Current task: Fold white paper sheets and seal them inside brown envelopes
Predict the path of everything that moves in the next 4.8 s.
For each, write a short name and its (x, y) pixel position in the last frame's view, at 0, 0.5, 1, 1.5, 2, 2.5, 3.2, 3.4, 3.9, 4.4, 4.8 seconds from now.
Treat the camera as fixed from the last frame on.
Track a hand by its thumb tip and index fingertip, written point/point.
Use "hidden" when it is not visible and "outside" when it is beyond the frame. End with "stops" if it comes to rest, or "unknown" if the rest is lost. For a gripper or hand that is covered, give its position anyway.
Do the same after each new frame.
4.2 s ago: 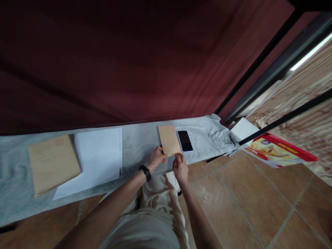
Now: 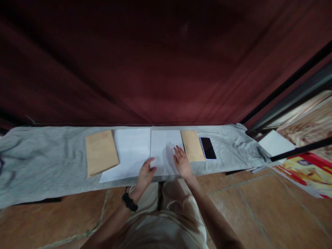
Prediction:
left hand: (155, 167)/(155, 159) (168, 153)/(167, 144) (168, 141)/(165, 135) (165, 143)/(160, 137) (150, 147)/(155, 142) (149, 146)/(153, 143) (150, 150)/(152, 146) (148, 151)/(151, 147) (164, 159)/(164, 150) (167, 169)/(167, 159) (169, 174)/(169, 163)
right hand: (175, 157)/(173, 149) (170, 155)/(168, 147) (170, 145)/(171, 138) (171, 145)/(173, 138) (171, 145)/(173, 138) (171, 145)/(173, 138) (171, 145)/(173, 138) (171, 145)/(173, 139) (167, 155)/(167, 147) (174, 164)/(174, 155) (178, 174)/(178, 162)

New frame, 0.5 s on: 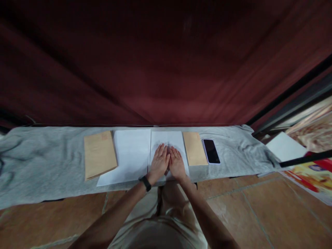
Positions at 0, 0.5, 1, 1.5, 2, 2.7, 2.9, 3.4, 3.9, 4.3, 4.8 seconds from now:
left hand: (168, 156)/(168, 147) (169, 143)/(166, 136) (165, 145)/(161, 138) (150, 149)/(155, 143) (149, 148)/(153, 145) (149, 152)/(152, 148) (147, 153)/(151, 149) (164, 162)/(164, 152) (167, 173)/(167, 162) (169, 178)/(169, 166) (172, 179)/(174, 167)
right hand: (170, 158)/(169, 149) (171, 147)/(172, 140) (172, 147)/(174, 139) (172, 147)/(174, 140) (172, 147)/(174, 140) (172, 148)/(174, 140) (172, 147)/(174, 140) (168, 158)/(167, 149) (174, 168)/(175, 158) (179, 178)/(178, 166) (186, 154)/(186, 147)

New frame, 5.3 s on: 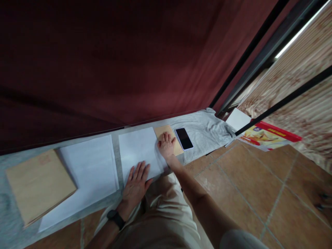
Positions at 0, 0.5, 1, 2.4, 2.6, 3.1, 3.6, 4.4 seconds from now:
left hand: (150, 178)/(150, 166) (151, 179)/(149, 166) (151, 179)/(151, 168) (120, 156)/(118, 148) (118, 159)/(115, 149) (118, 158)/(115, 148) (132, 168)/(130, 158) (145, 170)/(142, 160)
right hand: (160, 142)/(162, 135) (160, 142)/(162, 135) (152, 160)/(151, 151) (155, 179)/(151, 167) (153, 179)/(149, 168) (152, 178)/(146, 171) (152, 170)/(147, 162) (138, 148)/(137, 140)

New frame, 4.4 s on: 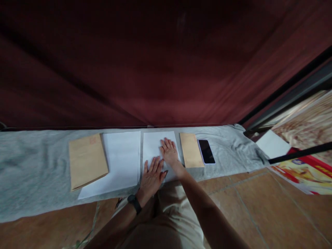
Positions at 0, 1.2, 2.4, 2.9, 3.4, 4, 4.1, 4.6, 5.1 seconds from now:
left hand: (165, 172)/(164, 162) (157, 151)/(154, 142) (156, 194)/(160, 179) (157, 185)/(163, 175) (152, 184)/(160, 179) (139, 179)/(149, 177) (141, 178)/(148, 177) (145, 170)/(147, 168) (145, 158)/(142, 163)
right hand: (161, 149)/(162, 141) (167, 168)/(166, 159) (176, 188)/(173, 176) (176, 184)/(171, 174) (179, 182)/(172, 176) (179, 179)/(174, 175) (178, 177)/(174, 174) (178, 167)/(176, 166) (177, 155)/(176, 157)

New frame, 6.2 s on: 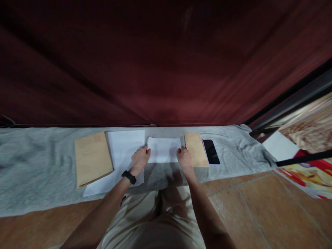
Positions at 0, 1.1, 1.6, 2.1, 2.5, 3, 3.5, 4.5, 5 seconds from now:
left hand: (149, 150)/(147, 153) (149, 150)/(146, 150) (149, 150)/(145, 150) (149, 150)/(146, 150) (156, 151)/(156, 144) (163, 151)/(163, 143) (161, 152)/(162, 143) (160, 148)/(156, 140) unknown
right hand: (180, 150)/(181, 151) (180, 149)/(182, 148) (178, 151)/(177, 142) (171, 151)/(175, 145) (169, 153)/(175, 145) (170, 151)/(175, 144) (164, 147)/(166, 140) (171, 150)/(176, 142) (171, 150)/(177, 142)

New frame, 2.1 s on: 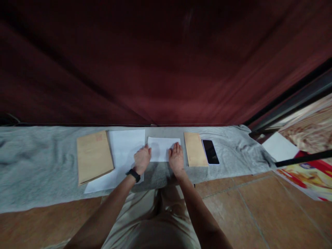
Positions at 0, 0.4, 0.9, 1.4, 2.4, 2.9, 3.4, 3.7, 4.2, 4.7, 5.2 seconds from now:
white paper sheet: (164, 149) (164, 149) (164, 150) (164, 149) (165, 150) (164, 150) (163, 149) (163, 141) (169, 147) (166, 150) (166, 151)
left hand: (150, 149)/(147, 149) (157, 150)/(156, 144) (163, 151)/(163, 142) (161, 151)/(162, 143) (160, 147)/(156, 139) unknown
right hand: (171, 151)/(175, 144) (169, 152)/(175, 144) (170, 151)/(175, 144) (164, 146)/(166, 140) (171, 149)/(176, 142) (171, 149)/(177, 142) (172, 150)/(175, 142) (162, 160)/(165, 145) (176, 151)/(176, 148) (172, 162)/(167, 162) (168, 160)/(166, 152)

